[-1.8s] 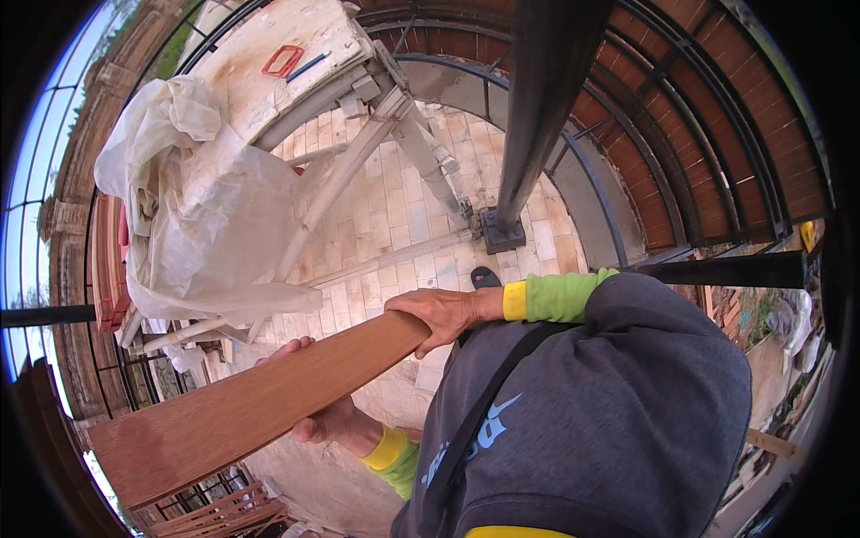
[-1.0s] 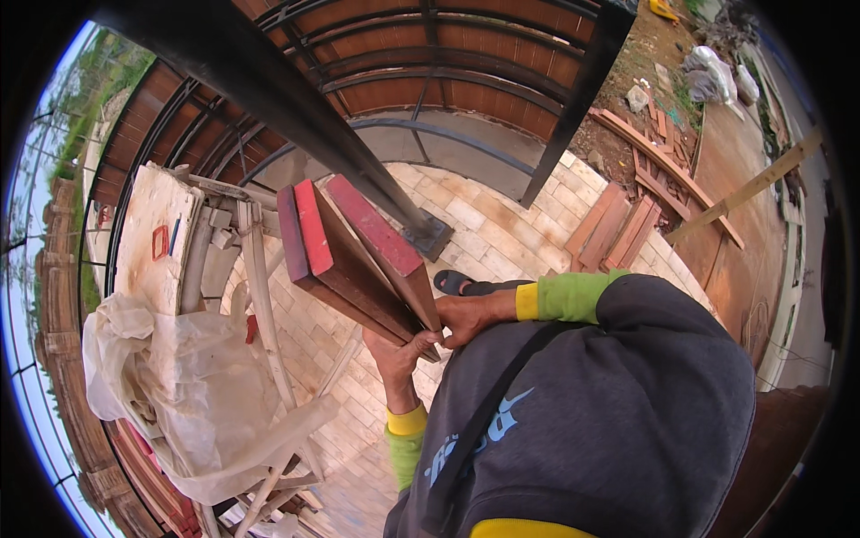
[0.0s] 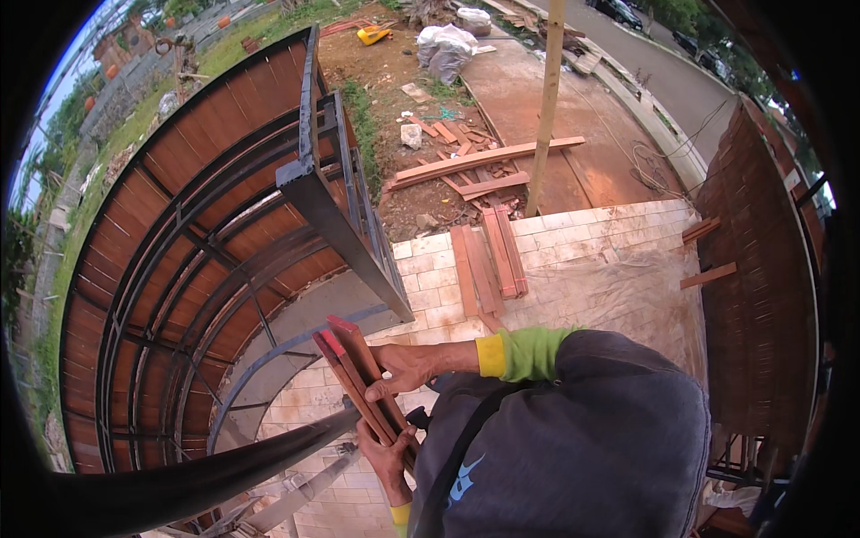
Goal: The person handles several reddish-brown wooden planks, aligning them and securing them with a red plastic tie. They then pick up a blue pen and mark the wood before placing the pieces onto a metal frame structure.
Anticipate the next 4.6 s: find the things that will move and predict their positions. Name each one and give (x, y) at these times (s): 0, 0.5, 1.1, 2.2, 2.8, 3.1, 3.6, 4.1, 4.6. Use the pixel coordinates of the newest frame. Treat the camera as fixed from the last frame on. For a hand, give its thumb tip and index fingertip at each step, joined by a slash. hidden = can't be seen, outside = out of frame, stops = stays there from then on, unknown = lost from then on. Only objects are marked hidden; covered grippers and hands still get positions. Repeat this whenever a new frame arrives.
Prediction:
reddish-brown wooden plank: (370, 374) (388, 366) (361, 433) (317, 369) (332, 349) (334, 325) (350, 288) (353, 278) (368, 269)
reddish-brown wooden plank: (360, 383) (346, 380) (309, 409) (276, 368) (290, 346) (308, 383) (387, 430) (417, 438) (417, 442)
reddish-brown wooden plank: (351, 390) (338, 384) hidden hidden hidden (299, 389) (381, 433) (412, 439) (411, 443)
left hand: (411, 427)/(378, 415) (392, 425)/(362, 412) (330, 453)/(340, 420) (299, 394)/(300, 357) (305, 374)/(311, 348) (317, 402)/(321, 379) (397, 448)/(399, 437) (420, 457)/(426, 450) (419, 458)/(425, 451)
right hand: (372, 401)/(344, 368) (385, 363)/(370, 347) (378, 470)/(348, 473) (359, 384)/(335, 386) (359, 363)/(371, 366) (370, 351)/(385, 358) (373, 309)/(380, 317) (373, 298)/(379, 306) (380, 287)/(389, 289)

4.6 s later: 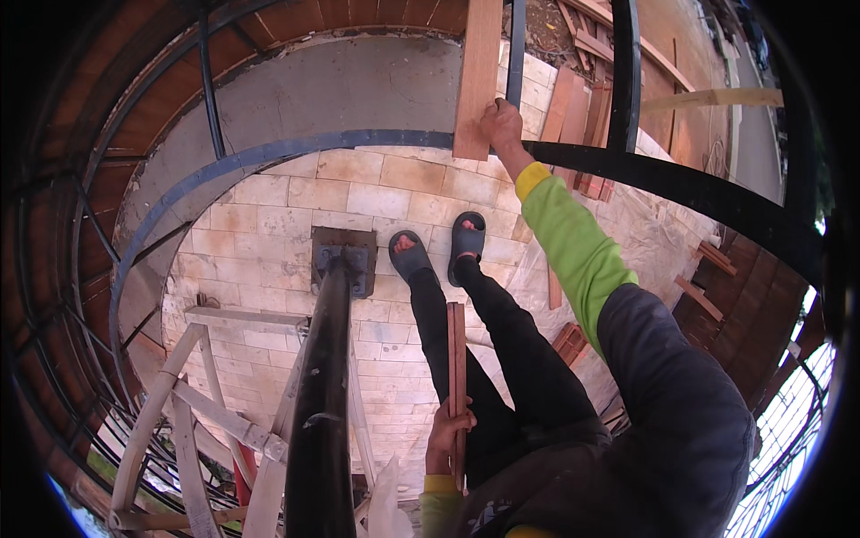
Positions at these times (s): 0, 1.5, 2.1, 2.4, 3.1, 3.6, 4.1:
reddish-brown wooden plank: (480, 61) (481, 55) (479, 68) (479, 80) (486, 56) stops
reddish-brown wooden plank: (461, 383) (469, 358) (467, 377) (467, 380) (443, 359) (420, 253) (412, 235)
reddish-brown wooden plank: (451, 383) (462, 358) (460, 378) (458, 380) (427, 342) (396, 255) (386, 250)
left hand: (470, 420)/(469, 400) (476, 416)/(476, 398) (476, 415)/(474, 397) (473, 418)/(473, 399) (430, 365)/(457, 360) (381, 222)/(432, 224) (454, 301)/(451, 246)
right hand: (482, 100)/(490, 110) (468, 118)/(499, 117) (466, 113)/(502, 102) (463, 110)/(499, 90) (475, 178)/(487, 160) (448, 353)/(459, 314) (462, 344)/(473, 295)

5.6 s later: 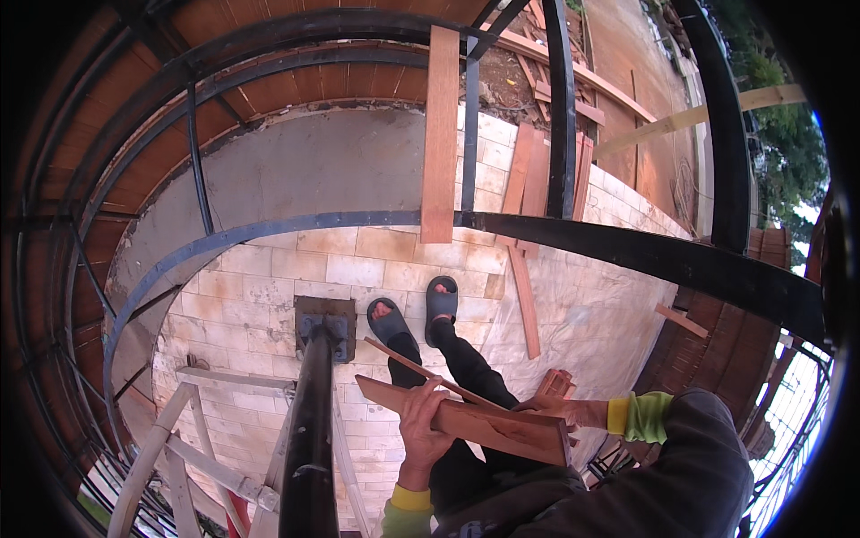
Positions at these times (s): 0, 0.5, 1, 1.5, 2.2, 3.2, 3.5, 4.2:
reddish-brown wooden plank: (454, 389) (411, 242) (412, 133) (403, 132) (405, 151) (408, 131) stops
reddish-brown wooden plank: (464, 421) (361, 429) (364, 424) (364, 427) (365, 424) (365, 273) (383, 215) (338, 244)
left hand: (455, 417)/(445, 393) (412, 418)/(360, 404) (417, 418)/(368, 404) (418, 417)/(372, 403) (421, 416)/(373, 399) (335, 257)/(376, 247) (377, 272)/(387, 266) (405, 320)/(373, 297)
right hand: (515, 419)/(509, 422) (471, 366)/(484, 313) (393, 187)/(430, 172) (399, 191)/(424, 174) (410, 228)/(384, 216) (412, 367)/(413, 366) (409, 291)/(412, 299) (427, 344)/(423, 321)

